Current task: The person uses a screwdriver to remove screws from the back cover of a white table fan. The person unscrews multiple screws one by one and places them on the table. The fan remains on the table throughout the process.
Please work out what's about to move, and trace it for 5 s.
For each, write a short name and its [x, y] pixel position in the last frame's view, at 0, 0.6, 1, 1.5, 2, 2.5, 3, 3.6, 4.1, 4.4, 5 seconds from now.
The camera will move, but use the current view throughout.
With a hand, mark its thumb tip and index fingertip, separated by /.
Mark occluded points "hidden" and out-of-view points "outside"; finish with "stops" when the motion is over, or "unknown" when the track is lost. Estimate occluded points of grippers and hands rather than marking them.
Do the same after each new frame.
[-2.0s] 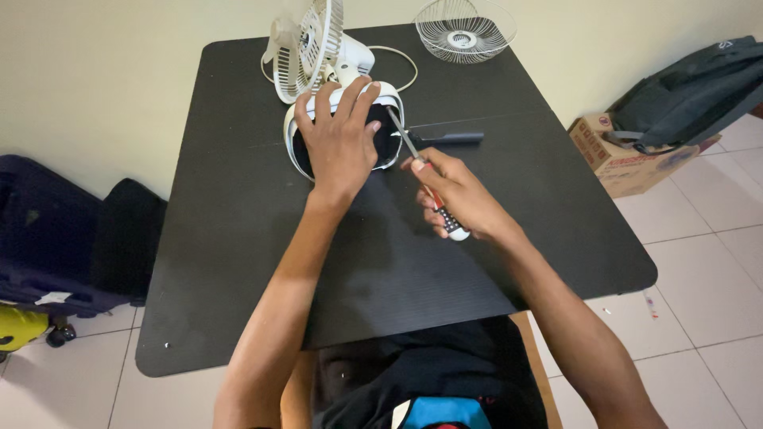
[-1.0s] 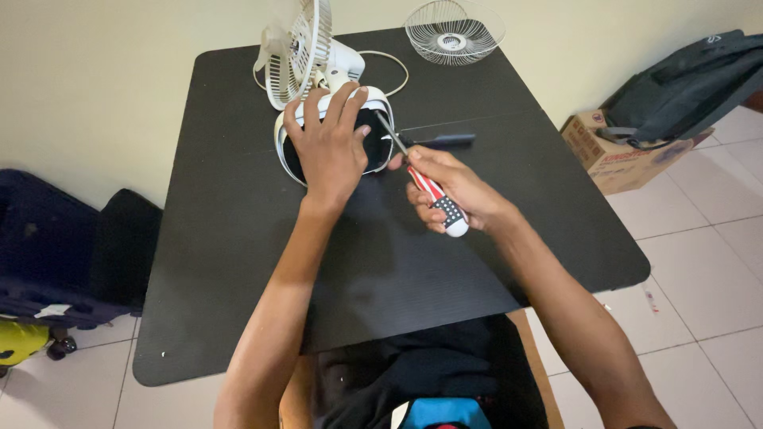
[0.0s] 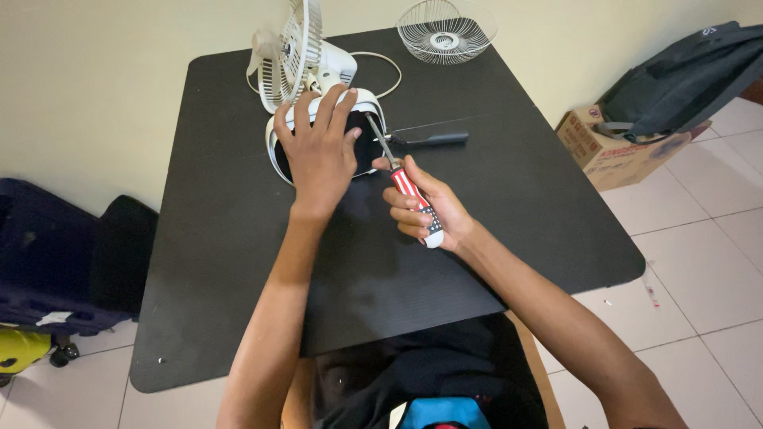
right hand: [412, 158]/[376, 165] [410, 171]/[371, 162] [409, 187]/[367, 159] [399, 180]/[373, 155] [404, 169]/[379, 179] [402, 169]/[380, 182] [403, 161]/[376, 176] [409, 153]/[383, 163] [396, 156]/[367, 174] [399, 149]/[371, 173] [390, 162]/[376, 179]

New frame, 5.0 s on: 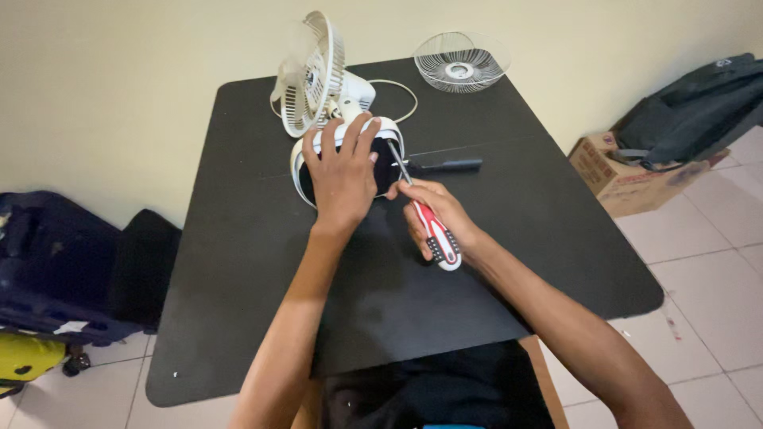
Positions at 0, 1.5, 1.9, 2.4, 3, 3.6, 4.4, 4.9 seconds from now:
screwdriver with American flag handle: [421, 210] [438, 191] [425, 190] [446, 192] [454, 192] [453, 191] [446, 200] [452, 192]
white table fan: [336, 116] [336, 114] [332, 119] [322, 131] [328, 127] stops
left hand: [372, 156]/[375, 121] [359, 158]/[346, 121] [351, 163]/[319, 130] [343, 163]/[315, 148] [391, 144]/[377, 120] [390, 145]/[375, 120] [390, 157]/[379, 120] [389, 154]/[378, 120]
right hand: [407, 182]/[393, 198] [424, 188]/[439, 206] [428, 223]/[414, 166] [460, 211]/[449, 176] [464, 214]/[456, 175] [464, 212]/[454, 181] [455, 209]/[435, 180] [461, 208]/[444, 172]

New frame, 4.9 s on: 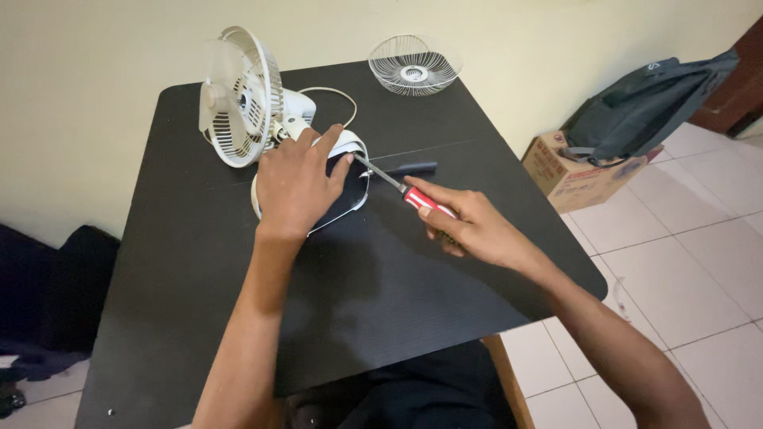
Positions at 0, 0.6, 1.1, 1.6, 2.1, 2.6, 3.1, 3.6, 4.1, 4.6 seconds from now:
screwdriver with American flag handle: [414, 197] [407, 205] [407, 191] [407, 197] [416, 194] [407, 198] [400, 185] [401, 180] stops
white table fan: [284, 132] [284, 133] [285, 133] [285, 131] [282, 134] [284, 130] [266, 133] stops
left hand: [348, 160]/[336, 125] [350, 158]/[337, 126] [352, 157]/[338, 124] [348, 162]/[335, 128] [348, 159]/[333, 126] [348, 160]/[332, 124] [336, 152]/[317, 118] stops
right hand: [422, 213]/[405, 177] [418, 210]/[398, 187] [413, 212]/[393, 165] [438, 216]/[422, 169] [440, 207]/[419, 188] [421, 235]/[402, 195] [411, 210]/[394, 178] [419, 186]/[413, 174] [407, 203]/[417, 174] [420, 191]/[420, 170]

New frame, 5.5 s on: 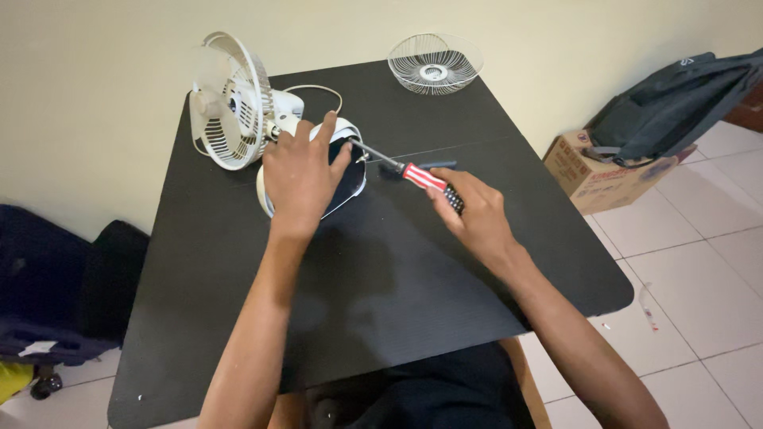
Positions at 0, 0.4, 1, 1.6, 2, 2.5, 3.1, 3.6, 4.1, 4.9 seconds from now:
right hand: [430, 190]/[435, 170] [426, 196]/[440, 170] [431, 192]/[443, 156] [446, 185]/[446, 160] [427, 196]/[435, 178] [434, 190]/[441, 169] [432, 189]/[441, 169] [437, 188]/[442, 168] [433, 192]/[447, 160] [430, 189]/[436, 169]

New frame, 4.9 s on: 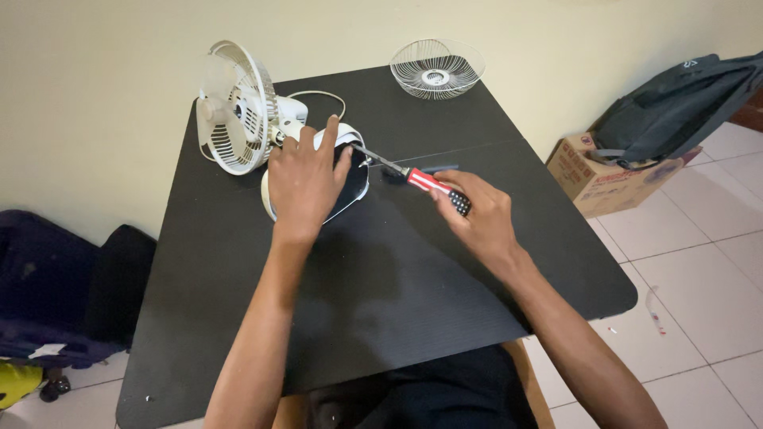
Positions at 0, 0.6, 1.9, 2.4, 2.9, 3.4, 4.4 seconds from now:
left hand: [347, 151]/[332, 117] [345, 159]/[356, 136] [350, 151]/[339, 125] stops
right hand: [433, 190]/[439, 170] [440, 190]/[454, 157] [435, 198]/[443, 174] [433, 196]/[439, 173] [436, 194]/[448, 170] [438, 191]/[446, 171] [449, 184]/[450, 167]

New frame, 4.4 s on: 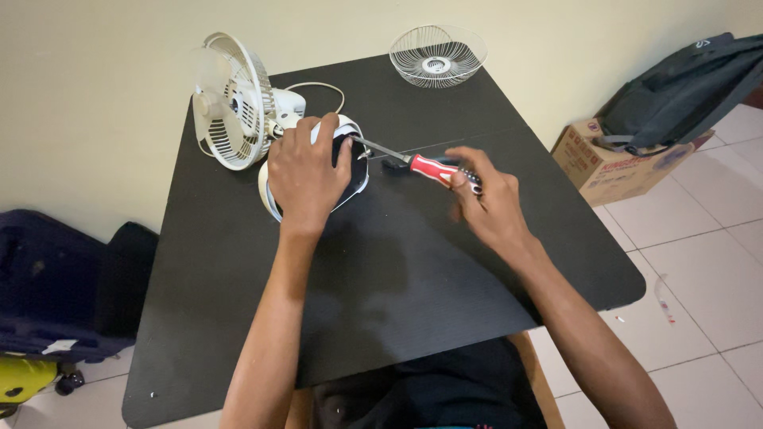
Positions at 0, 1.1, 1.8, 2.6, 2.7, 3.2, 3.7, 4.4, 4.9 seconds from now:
screwdriver with American flag handle: [421, 164] [418, 165] [416, 170] [417, 167] [416, 166] [417, 168] [423, 166] [427, 170] [449, 145]
left hand: [348, 140]/[332, 120] [341, 145]/[347, 121] [337, 165]/[358, 135] [340, 154]/[350, 130] [338, 155]/[350, 130] [335, 161]/[358, 131] [356, 148]/[357, 137] [350, 151]/[356, 148] [415, 215]/[411, 209]
right hand: [450, 176]/[451, 158] [431, 189]/[440, 162] [448, 182]/[441, 158] [440, 179]/[443, 161] [437, 186]/[447, 163] [436, 184]/[436, 178] [438, 184]/[447, 163] [443, 183]/[450, 167] [463, 158]/[473, 147]

